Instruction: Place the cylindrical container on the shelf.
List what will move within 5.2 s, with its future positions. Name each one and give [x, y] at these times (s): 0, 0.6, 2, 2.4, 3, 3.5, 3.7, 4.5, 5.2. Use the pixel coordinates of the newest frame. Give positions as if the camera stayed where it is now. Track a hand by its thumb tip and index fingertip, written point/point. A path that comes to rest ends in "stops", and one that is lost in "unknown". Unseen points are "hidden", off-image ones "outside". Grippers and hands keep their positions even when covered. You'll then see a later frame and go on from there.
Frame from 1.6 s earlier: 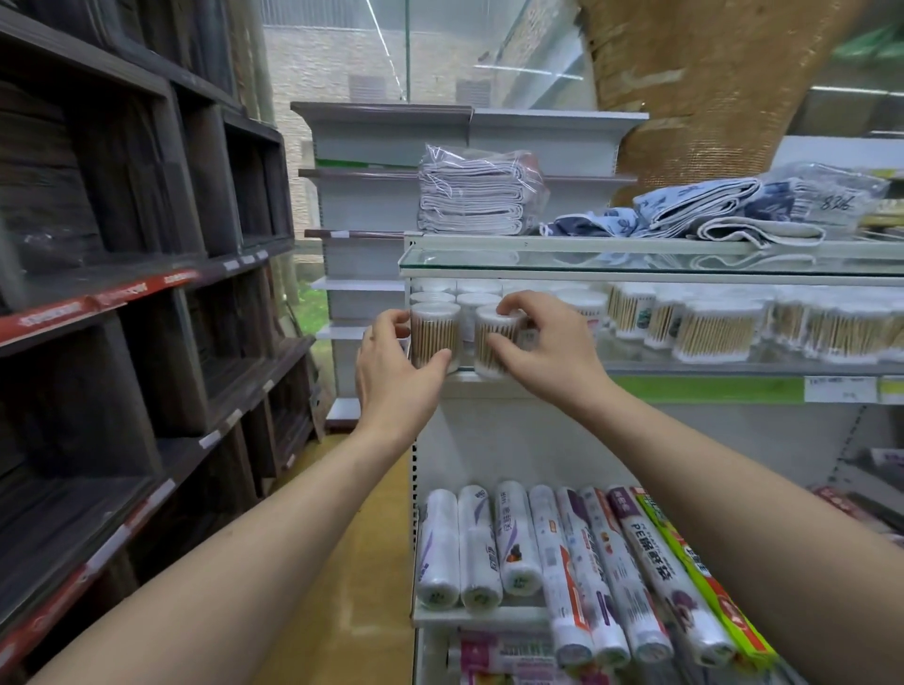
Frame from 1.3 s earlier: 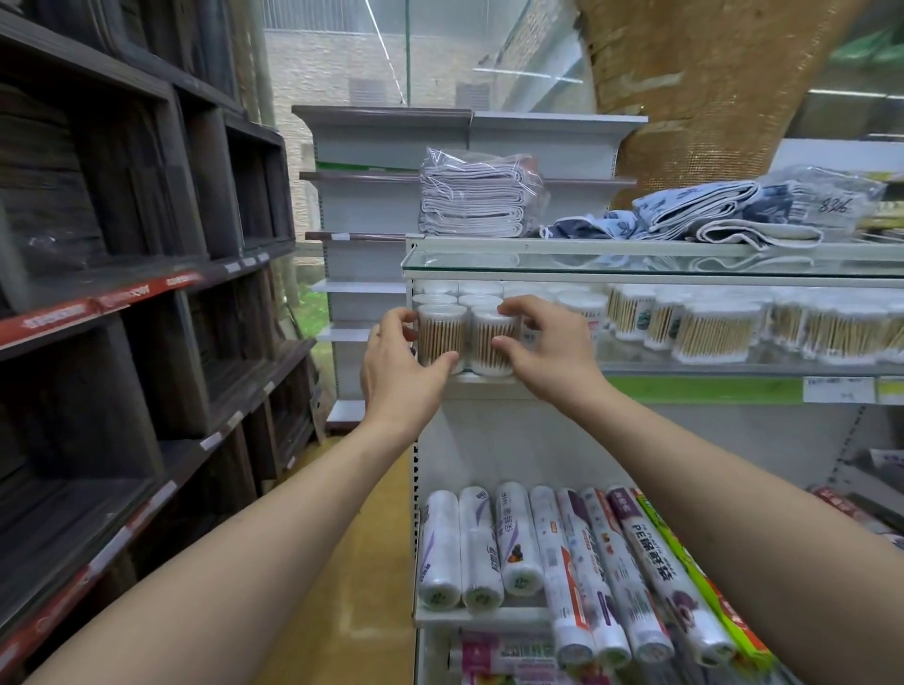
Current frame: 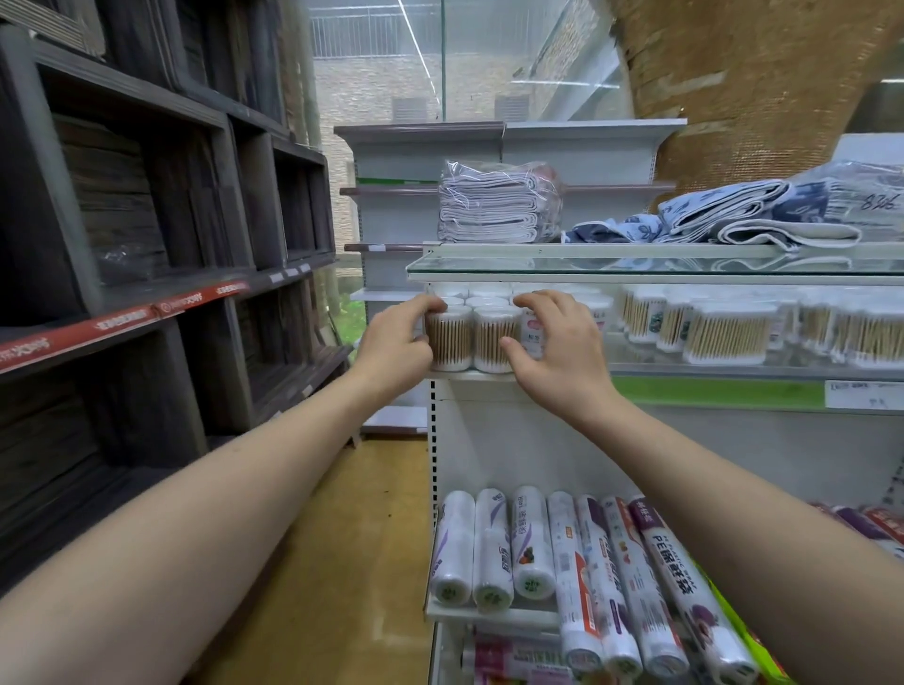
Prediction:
left hand: [414, 341]/[441, 304] [451, 327]/[448, 296] [444, 339]/[445, 304] [451, 340]/[446, 303] [439, 343]/[437, 310] [462, 338]/[462, 311] [508, 353]/[511, 323] [502, 363]/[498, 331] [430, 366]/[452, 308]
right hand: [506, 341]/[516, 307] [508, 334]/[517, 303] [527, 328]/[506, 313] [502, 331]/[497, 311] [515, 332]/[513, 303] [556, 350]/[551, 317] [592, 361]/[586, 324] [625, 371]/[612, 335] [497, 356]/[490, 320]

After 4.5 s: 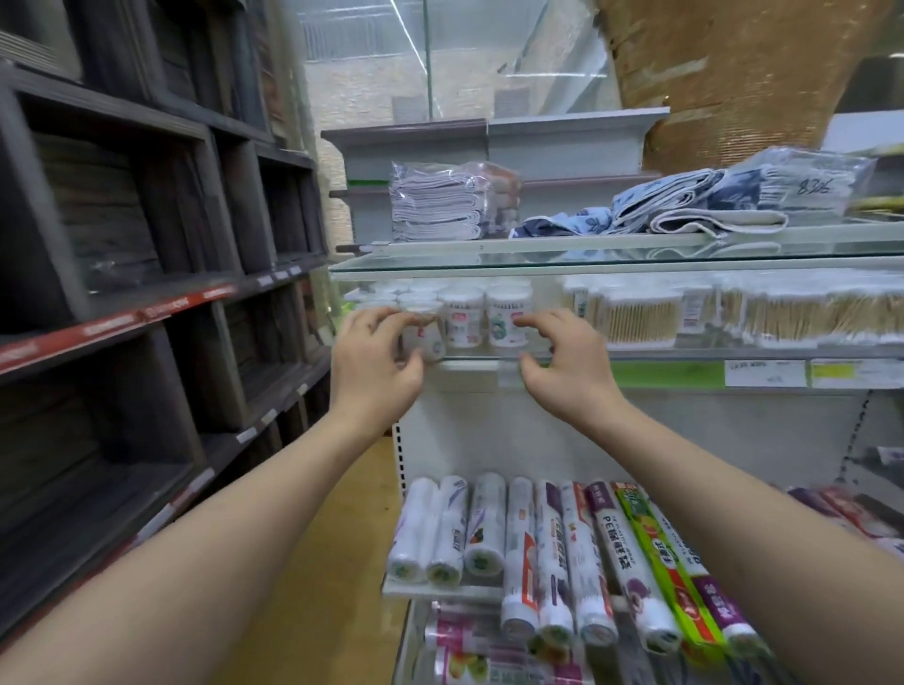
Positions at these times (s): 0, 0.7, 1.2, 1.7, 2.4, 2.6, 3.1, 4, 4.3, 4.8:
round cotton swab tub with white label: hidden [376, 331] [357, 327] [355, 327] [374, 329] stops
left hand: [413, 352]/[410, 323] [357, 358]/[375, 303] [360, 346]/[339, 298] [373, 333]/[346, 317] [397, 338]/[378, 328] [395, 356]/[375, 326] [391, 357]/[365, 324] [509, 344]/[474, 308] [593, 338]/[565, 307] [619, 319]/[600, 296]
right hand: [526, 356]/[516, 324] [410, 346]/[405, 313] [398, 333]/[397, 309] [422, 325]/[417, 304] [432, 335]/[432, 304] [430, 341]/[429, 305] [429, 339]/[432, 300] [567, 358]/[568, 322] [643, 355]/[645, 320] [663, 327]/[687, 305]

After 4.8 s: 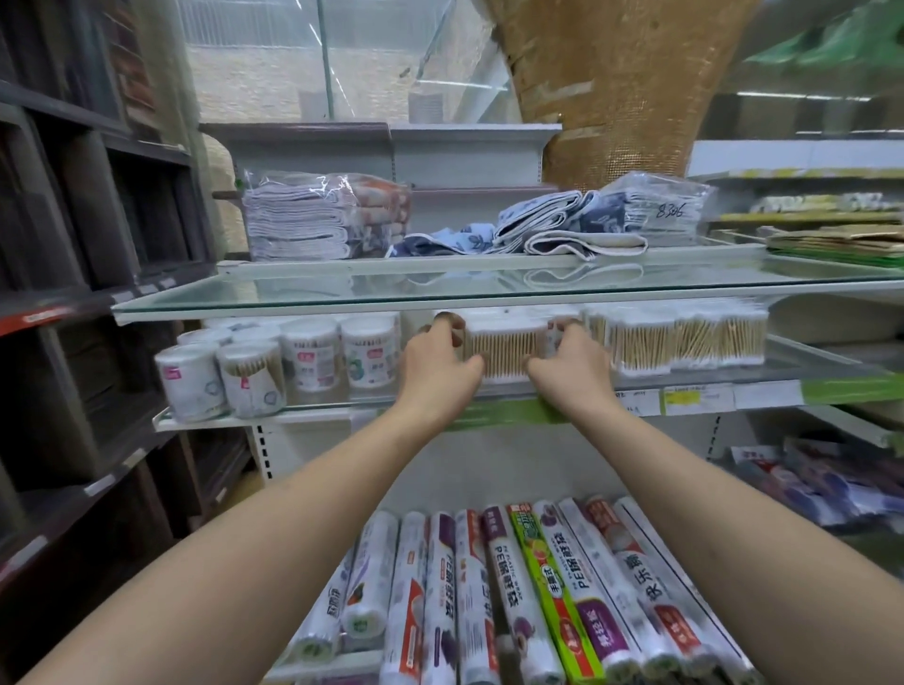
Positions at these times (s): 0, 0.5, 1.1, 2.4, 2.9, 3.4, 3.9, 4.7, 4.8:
rectangular cotton swab box: [557, 328] [557, 328] [557, 328] [557, 328] [557, 328] [557, 328] [557, 328] [563, 349] [564, 345]
left hand: [481, 354]/[462, 328] [501, 347]/[469, 316] [520, 358]/[494, 329] [493, 366]/[467, 340] [492, 344]/[465, 337] [469, 327]/[440, 317] [489, 352]/[449, 324] [471, 357]/[471, 311] [476, 355]/[470, 310]
right hand: [528, 360]/[552, 333] [522, 356]/[542, 335] [530, 367]/[521, 346] [502, 363]/[512, 346] [503, 359]/[514, 346] [546, 361]/[563, 332] [576, 365]/[580, 341] [568, 355]/[577, 319] [573, 351]/[582, 323]

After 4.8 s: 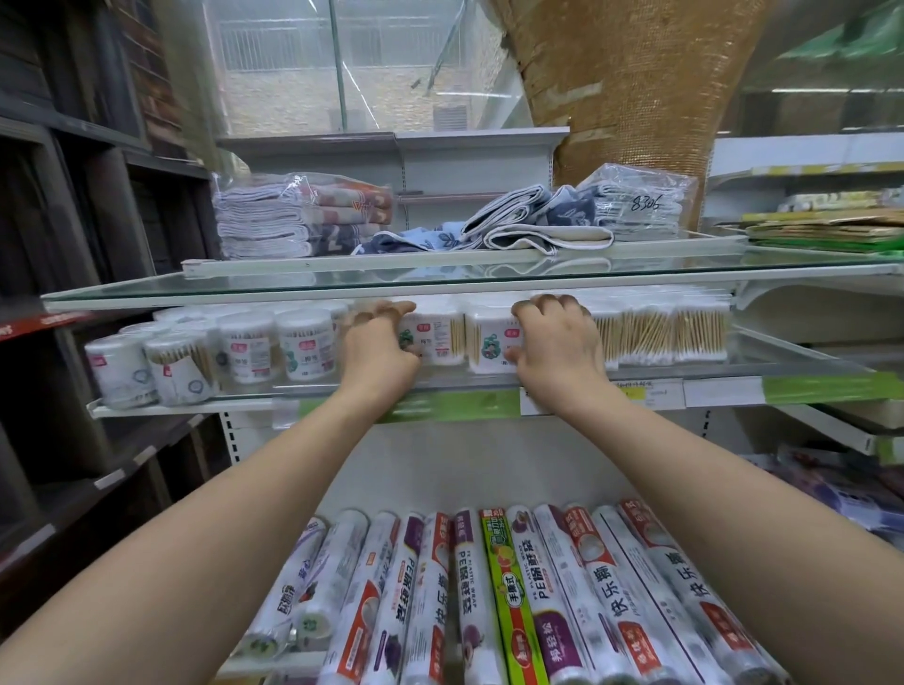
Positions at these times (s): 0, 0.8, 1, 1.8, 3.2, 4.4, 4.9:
rectangular cotton swab box: [506, 339] [498, 334] [495, 335] [498, 332] [484, 330] stops
soft cotton swab packet: [606, 336] [606, 336] [606, 336] [606, 336] [556, 336] [547, 343] [539, 343]
left hand: [411, 348]/[408, 303] [405, 314]/[416, 308] [389, 314]/[402, 309] [432, 342]/[422, 307] [602, 333]/[571, 313] [575, 339]/[555, 320] [577, 327]/[541, 308]
right hand: [509, 343]/[521, 315] [510, 338]/[506, 322] [507, 338]/[506, 321] [526, 353]/[524, 314] [630, 356]/[602, 329] [663, 333]/[681, 308] [653, 334]/[671, 320]

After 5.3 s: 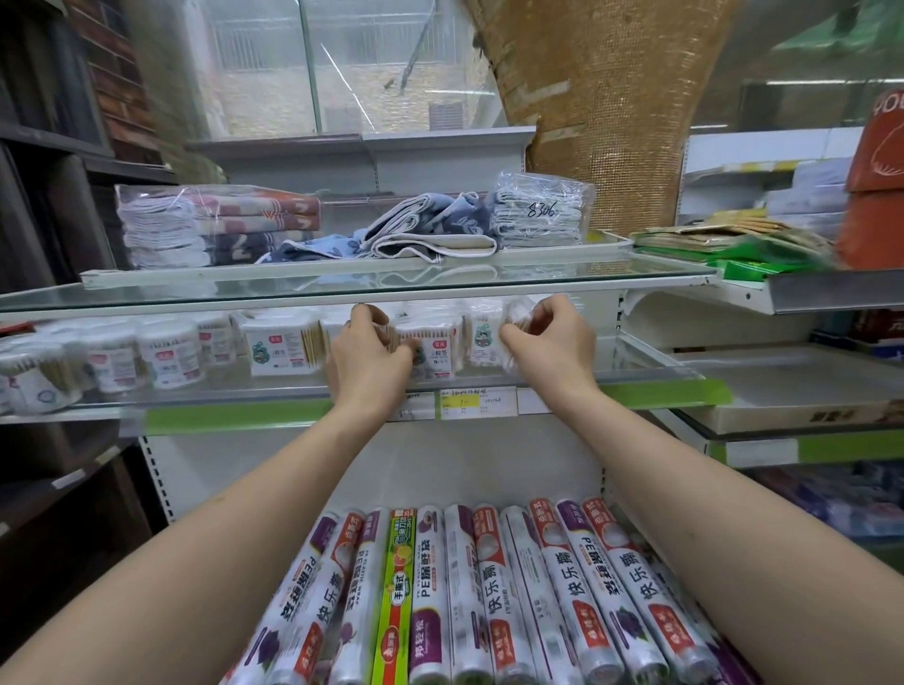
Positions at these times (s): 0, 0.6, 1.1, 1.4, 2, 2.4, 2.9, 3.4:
left hand: [408, 337]/[386, 322] [402, 343]/[394, 329] [401, 344]/[402, 331] [425, 339]/[425, 328] [440, 355]/[455, 331] [441, 354]/[456, 332] stops
right hand: [510, 328]/[532, 328] [483, 357]/[488, 342] [537, 330]/[567, 316] [540, 341]/[576, 331] [544, 332]/[578, 337] [544, 334]/[571, 342] [529, 353]/[568, 339] [544, 345]/[564, 340]

